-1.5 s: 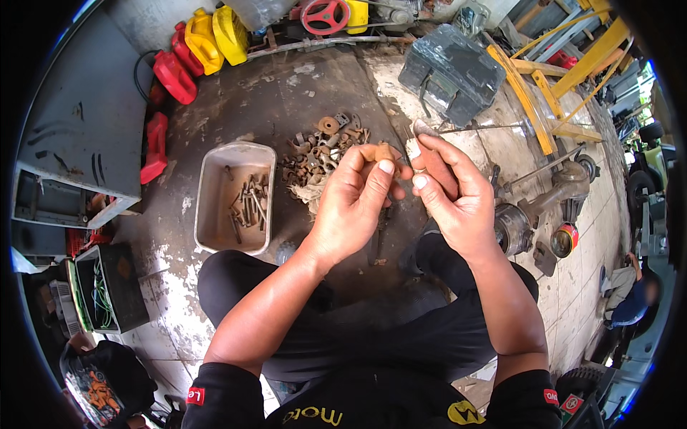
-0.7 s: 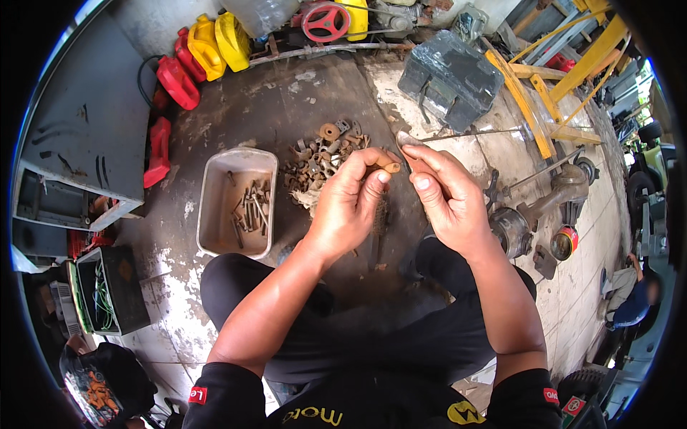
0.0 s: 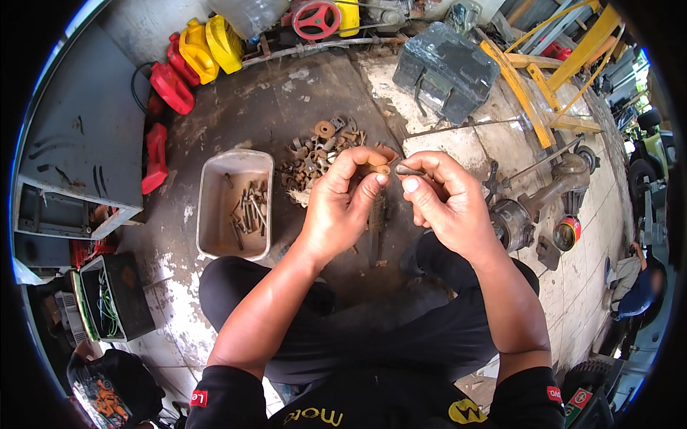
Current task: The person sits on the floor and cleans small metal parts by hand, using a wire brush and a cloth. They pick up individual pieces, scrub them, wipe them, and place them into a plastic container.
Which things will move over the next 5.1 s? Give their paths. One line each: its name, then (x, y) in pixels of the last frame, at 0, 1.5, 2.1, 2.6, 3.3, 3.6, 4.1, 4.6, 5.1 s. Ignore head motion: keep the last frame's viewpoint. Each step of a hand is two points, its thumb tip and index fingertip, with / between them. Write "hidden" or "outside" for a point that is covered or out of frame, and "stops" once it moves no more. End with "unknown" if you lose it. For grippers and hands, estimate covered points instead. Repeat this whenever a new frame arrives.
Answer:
rusty bolt: (378, 169) (389, 173) (394, 181) (394, 174) (394, 182) (395, 184) (403, 189) stops
folded reddish sandpaper: (427, 182) (430, 221) (430, 230) (430, 223) (435, 241) (442, 236) (437, 227) (430, 213) (428, 223)
left hand: (385, 178)/(383, 163) (389, 185)/(391, 168) (386, 189)/(397, 175) (385, 181)/(395, 167) (380, 190)/(393, 175) (387, 191)/(398, 178) (392, 191)/(401, 180) (391, 192)/(400, 178) (395, 197)/(405, 183)
right hand: (410, 182)/(405, 169) (414, 170)/(410, 182) (407, 177)/(405, 190) (412, 173)/(410, 184) (405, 183)/(407, 191) (413, 174)/(412, 179) (418, 163)/(416, 171) (417, 161)/(414, 172) (412, 161)/(409, 169)

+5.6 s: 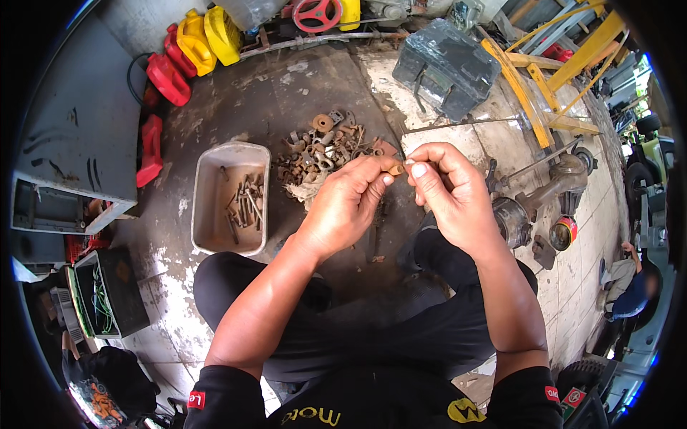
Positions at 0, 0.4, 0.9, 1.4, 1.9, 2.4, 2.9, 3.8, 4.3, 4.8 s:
folded reddish sandpaper: (440, 188) (437, 218) (429, 217) (445, 233) (435, 184) (436, 178) (433, 188) (431, 208) (415, 204) (415, 211)
right hand: (417, 167)/(410, 164) (415, 165)/(409, 173) (413, 162)/(409, 174) (410, 174)/(410, 185) (410, 173)/(407, 180) (412, 172)/(411, 168) (412, 172)/(414, 168) (420, 162)/(413, 162) (420, 164)/(414, 153) (417, 162)/(412, 154)

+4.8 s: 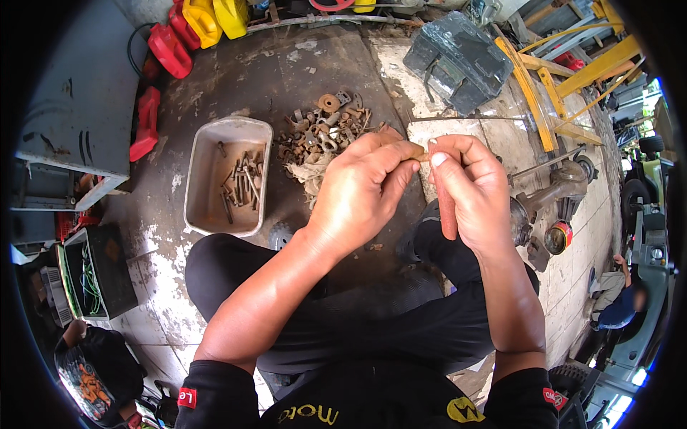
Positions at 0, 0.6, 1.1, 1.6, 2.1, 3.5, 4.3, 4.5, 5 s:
rusty bolt: (420, 157) (414, 153) (361, 92) (323, 78) (326, 80) (382, 126) (395, 130) (396, 130) (390, 126)
folded reddish sandpaper: (445, 204) (450, 204) (414, 201) (332, 184) stops
wooden wire brush: (393, 214) (393, 214) (393, 214) (374, 204) (379, 190) (450, 102) (437, 125) (437, 132) (454, 119)
left hand: (415, 167)/(418, 151) (417, 164)/(409, 141) (350, 99)/(364, 117) (312, 83)/(330, 97) (315, 87)/(334, 100) (380, 137)/(377, 145) (389, 135)/(398, 148) (389, 130)/(396, 156) (377, 127)/(390, 152)
right hand: (440, 152)/(435, 143) (441, 149)/(443, 141) (396, 165)/(397, 162) (373, 211)/(383, 209) (384, 203)/(379, 209) (430, 147)/(439, 136) (415, 164)/(437, 134) (415, 167)/(434, 134) (415, 157)/(437, 130)

